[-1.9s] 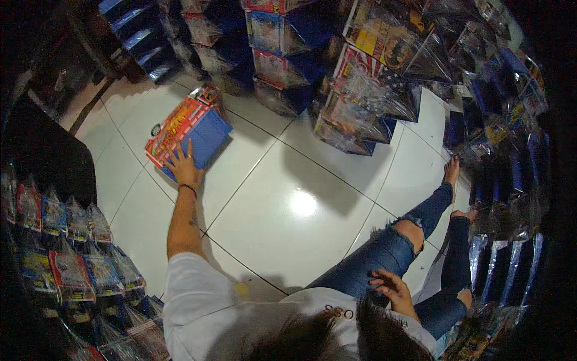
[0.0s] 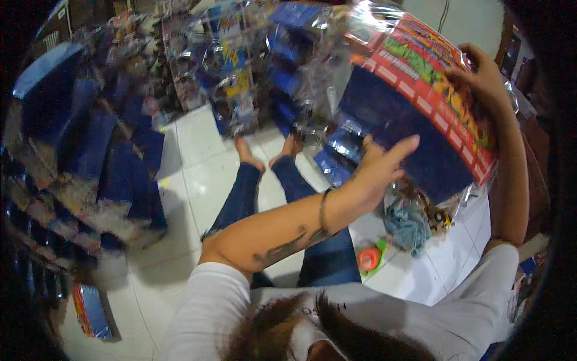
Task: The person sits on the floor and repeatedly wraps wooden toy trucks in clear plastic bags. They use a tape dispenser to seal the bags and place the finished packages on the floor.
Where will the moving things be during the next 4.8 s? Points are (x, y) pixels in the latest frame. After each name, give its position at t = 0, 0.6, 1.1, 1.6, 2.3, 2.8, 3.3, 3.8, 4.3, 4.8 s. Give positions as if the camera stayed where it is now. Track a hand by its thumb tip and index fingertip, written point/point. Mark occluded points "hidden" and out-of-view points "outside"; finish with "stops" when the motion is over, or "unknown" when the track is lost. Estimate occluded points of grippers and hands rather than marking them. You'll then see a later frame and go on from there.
red and blue wooden toy truck: (417, 108) (265, 248) (266, 263) (315, 209) (264, 216) (241, 207) (247, 207) (250, 206) (245, 212) (255, 213)
clear plastic bag: (415, 104) (261, 246) (276, 261) (306, 204) (258, 208) (223, 193) (224, 199) (229, 198) (223, 200) (233, 200)
left hand: (412, 141)/(383, 137) (208, 315)/(194, 287) (174, 238)/(174, 231) (193, 211)/(166, 184) (193, 192)/(212, 187) (167, 203)/(177, 205) (173, 208)/(185, 203) (176, 207)/(186, 207) (179, 204)/(192, 200) (180, 205)/(187, 195)
right hand: (448, 70)/(452, 59) (293, 283)/(293, 270) (404, 235)/(383, 240) (293, 83)/(318, 71) (271, 196)/(279, 185) (295, 194)/(294, 198) (332, 196)/(313, 208) (326, 181)/(317, 183) (226, 203)/(222, 192) (244, 179)/(238, 163)

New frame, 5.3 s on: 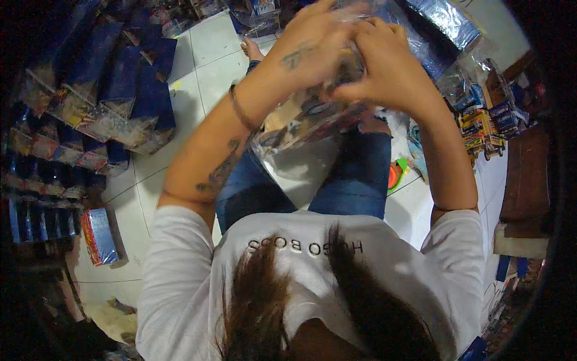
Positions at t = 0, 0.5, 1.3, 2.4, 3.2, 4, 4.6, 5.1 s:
red and blue wooden toy truck: (320, 97) (299, 101) (259, 145) (272, 139) (319, 104) (263, 100) (262, 102) (272, 107)
clear plastic bag: (325, 95) (303, 97) (271, 139) (252, 133) (305, 103) (224, 80) (211, 82) (229, 90)
left hand: (357, 25)/outside (205, 131)/(186, 113) (138, 118)/(144, 128) (117, 129)/(133, 140) (294, 78)/(284, 58) (177, 96)/(194, 87) (177, 103)/(194, 94) (182, 96)/(205, 87)
right hand: (336, 71)/(341, 36) (452, 48)/(441, 57) (368, 126)/(362, 73) (423, 64)/(416, 78) (218, 79)/(242, 65) (299, 59)/(304, 50) (357, 101)/(331, 106) (346, 74)/(340, 72)

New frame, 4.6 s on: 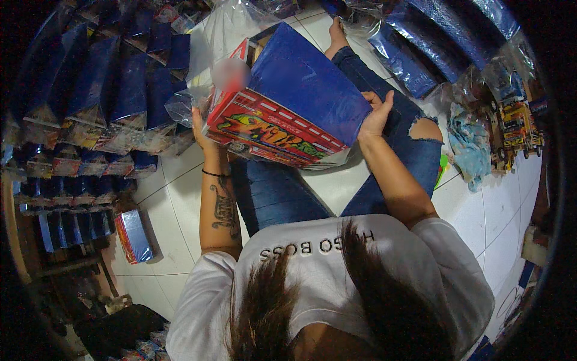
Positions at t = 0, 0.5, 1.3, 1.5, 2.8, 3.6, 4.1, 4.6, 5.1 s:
red and blue wooden toy truck: (284, 99) (295, 104) (304, 128) (312, 114) (313, 121) (307, 129) (306, 125) (297, 125) (320, 105)
clear plastic bag: (225, 81) (245, 90) (282, 121) (291, 108) (298, 126) (298, 131) (297, 128) (292, 127) (310, 106)
green and orange tape dispenser: (443, 165) (443, 165) (443, 165) (443, 165) (443, 165) (302, 41) (285, 53) (376, 267) (444, 185)
left hand: (191, 109)/(209, 96) (194, 104)/(218, 90) (250, 146)/(246, 113) (291, 171)/(236, 135) (342, 163)/(333, 131) (347, 164)/(338, 144) (351, 164)/(342, 138) (340, 162)/(327, 144) (331, 186)/(348, 164)
right hand: (392, 91)/(364, 99) (377, 65)/(370, 61) (345, 36)/outside (306, 46)/(307, 30) (440, 116)/(469, 103) (290, 8)/outside (294, 28)/(293, 1) (399, 279)/(408, 241) (449, 192)/(462, 184)

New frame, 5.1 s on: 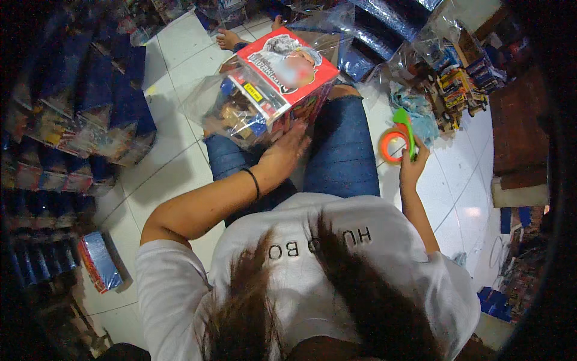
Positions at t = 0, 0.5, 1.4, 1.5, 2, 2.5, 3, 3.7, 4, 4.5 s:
red and blue wooden toy truck: (275, 86) (262, 81) (272, 106) (272, 109) (277, 107) (277, 104) (275, 107) (276, 105) (276, 105) (269, 109)
clear plastic bag: (266, 88) (257, 81) (264, 107) (264, 112) (269, 110) (273, 106) (269, 109) (271, 108) (271, 109) (266, 112)
green and orange tape dispenser: (398, 140) (394, 133) hidden hidden hidden (396, 144) (427, 111) (282, 47) (294, 69) (324, 73)
left hand: (293, 159)/(306, 136) (190, 105)/(195, 97) (168, 138)/(174, 152) (175, 137)/(176, 145) (280, 99)/(272, 101) (272, 97)/(268, 98) (276, 98)/(272, 99) (284, 95)/(280, 97) (287, 95)/(283, 96) (279, 97)/(275, 96)
right hand: (404, 149)/(414, 140) (271, 146)/(310, 77) (320, 57)/(320, 27) (294, 101)/(276, 82) (286, 96)/(291, 91) (396, 134)/(417, 131) (431, 123)/(426, 115) (286, 47)/(275, 45) (291, 59)/(290, 44) (331, 61)/(327, 46)

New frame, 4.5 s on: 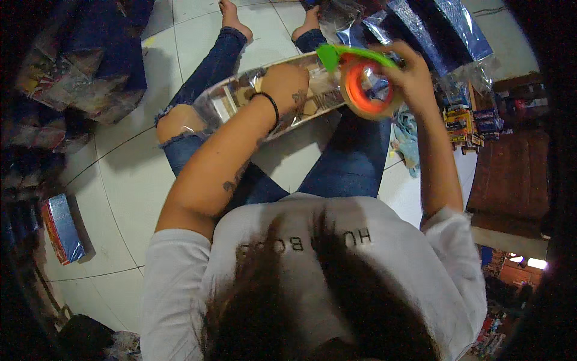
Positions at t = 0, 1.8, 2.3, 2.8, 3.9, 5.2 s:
red and blue wooden toy truck: (284, 96) (313, 90) (301, 88) (305, 88) (292, 89) (294, 91)
clear plastic bag: (279, 97) (309, 91) (297, 89) (302, 89) (286, 91) (290, 93)
green and orange tape dispenser: (365, 81) (369, 116) (392, 146) (382, 163) (382, 163) (457, 93)
left hand: (299, 86)/(294, 84) (313, 44)/(317, 49) (306, 93)/(296, 68) (299, 80)/(288, 80) (292, 72)/(279, 76) (299, 80)/(294, 80)
right hand: (376, 72)/(374, 55) (388, 120)/(365, 106) (398, 152)/(391, 144) (387, 172)/(392, 176) (401, 161)/(401, 162) (461, 104)/(460, 92)

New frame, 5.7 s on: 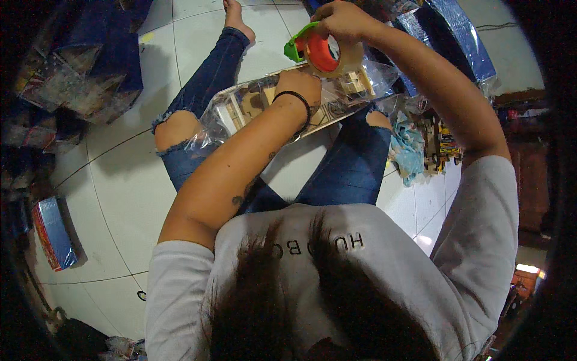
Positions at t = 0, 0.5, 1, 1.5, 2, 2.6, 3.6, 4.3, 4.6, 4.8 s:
red and blue wooden toy truck: (296, 102) (295, 105) (290, 102) (290, 99) (294, 102) (292, 103) (338, 133) (344, 131) (343, 124) (341, 123)
clear plastic bag: (291, 104) (292, 106) (287, 103) (286, 100) (292, 103) (287, 105) (345, 120) (343, 138) (342, 131) (341, 130)
green and orange tape dispenser: (323, 49) (317, 39) (362, 156) (341, 151) (402, 154) (382, 150) (382, 150) (382, 150) (382, 150) (373, 150)
left hand: (309, 90)/(306, 91) (309, 91)/(306, 91) (300, 90)/(297, 87) (300, 77)/(285, 78) (283, 87)/(273, 86) (292, 44)/(296, 67) (329, 146)/(287, 95) (334, 205)/(382, 154) (330, 208)/(380, 137) (333, 194)/(363, 134)
right hand: (313, 33)/(319, 25) (316, 30)/(310, 24) (371, 166)/(372, 135) (343, 169)/(349, 141) (406, 165)/(418, 146) (310, 140)/(352, 116) (355, 29)/(351, 24) (348, 140)/(342, 115) (378, 180)/(366, 159) (379, 146)/(388, 150)

